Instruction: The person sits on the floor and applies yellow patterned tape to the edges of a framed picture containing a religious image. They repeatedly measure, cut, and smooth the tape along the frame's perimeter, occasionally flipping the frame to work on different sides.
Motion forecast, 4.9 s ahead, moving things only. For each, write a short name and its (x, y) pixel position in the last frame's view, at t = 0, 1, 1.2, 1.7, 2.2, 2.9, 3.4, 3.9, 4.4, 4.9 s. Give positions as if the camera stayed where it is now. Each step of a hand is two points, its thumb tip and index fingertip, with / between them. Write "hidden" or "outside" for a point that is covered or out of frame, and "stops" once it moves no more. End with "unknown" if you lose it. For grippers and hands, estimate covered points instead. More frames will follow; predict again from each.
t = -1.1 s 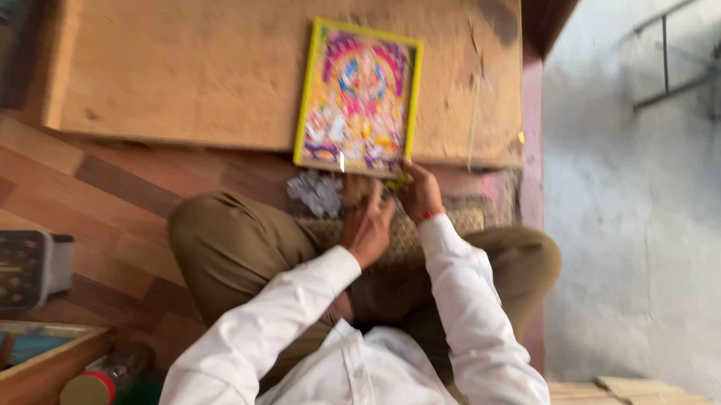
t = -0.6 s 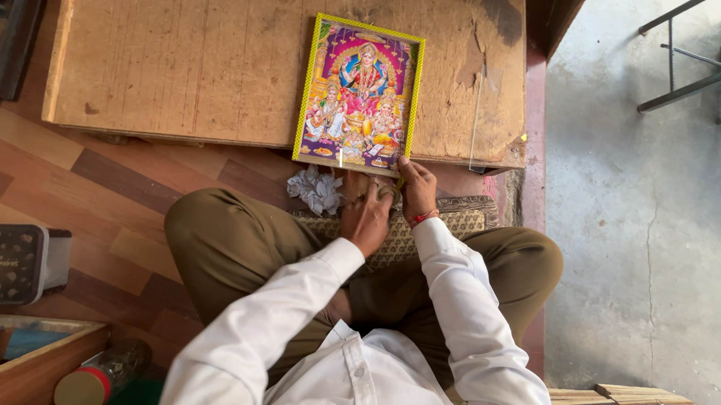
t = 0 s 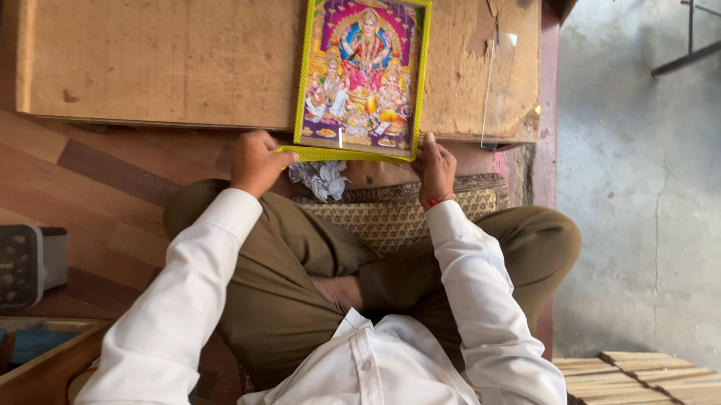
yellow-edged framed religious picture: (362, 74) (363, 78) (362, 79) (362, 78) (379, 70) stops
small roll of yellow tape: (274, 152) (280, 144) (281, 144) (281, 146) (320, 160) (329, 154) (326, 156) (326, 158) (301, 124) (262, 106)
clear glass strip: (498, 90) (498, 90) (498, 90) (498, 90) (498, 90) (497, 82) (415, 155) (350, 182) (419, 137) (491, 90)
left hand: (296, 156)/(277, 151) (298, 140)/(291, 141) (298, 141)/(291, 141) (298, 142)/(289, 142) (332, 147)/(329, 150) (342, 145)/(340, 144) (342, 144)/(343, 147) (341, 145)/(345, 149) (311, 130)/(301, 104) (258, 75)/(228, 49)
right hand: (424, 134)/(414, 136) (413, 154)/(417, 150) (414, 154)/(417, 151) (414, 153)/(417, 150) (404, 132)/(428, 136) (487, 119)/(511, 131) (436, 156)/(451, 121) (365, 204)/(372, 156) (409, 160)/(427, 119) (422, 124)/(449, 110)

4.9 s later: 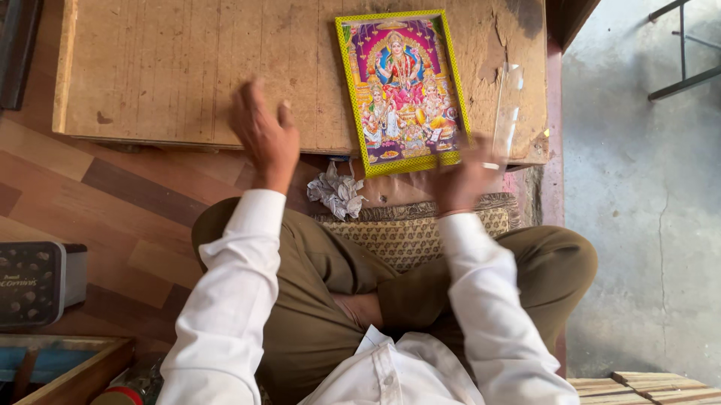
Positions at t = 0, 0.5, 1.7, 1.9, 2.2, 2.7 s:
yellow-edged framed religious picture: (403, 92) (406, 92) (450, 60) (412, 78) (407, 87) (407, 98)
small roll of yellow tape: (293, 130) (252, 111) (252, 111) (252, 111) hidden hidden
left hand: (286, 99)/(260, 76) (375, 143)/(374, 155) (372, 75)/(308, 44) (359, 43)/(340, 22) (329, 24)/(327, 22) (331, 38)/(324, 49)
right hand: (439, 147)/(466, 133) (371, 187)/(404, 165) (545, 88)/(545, 62) (493, 67)/(489, 50) (504, 65)/(499, 67) (521, 69)/(512, 81)

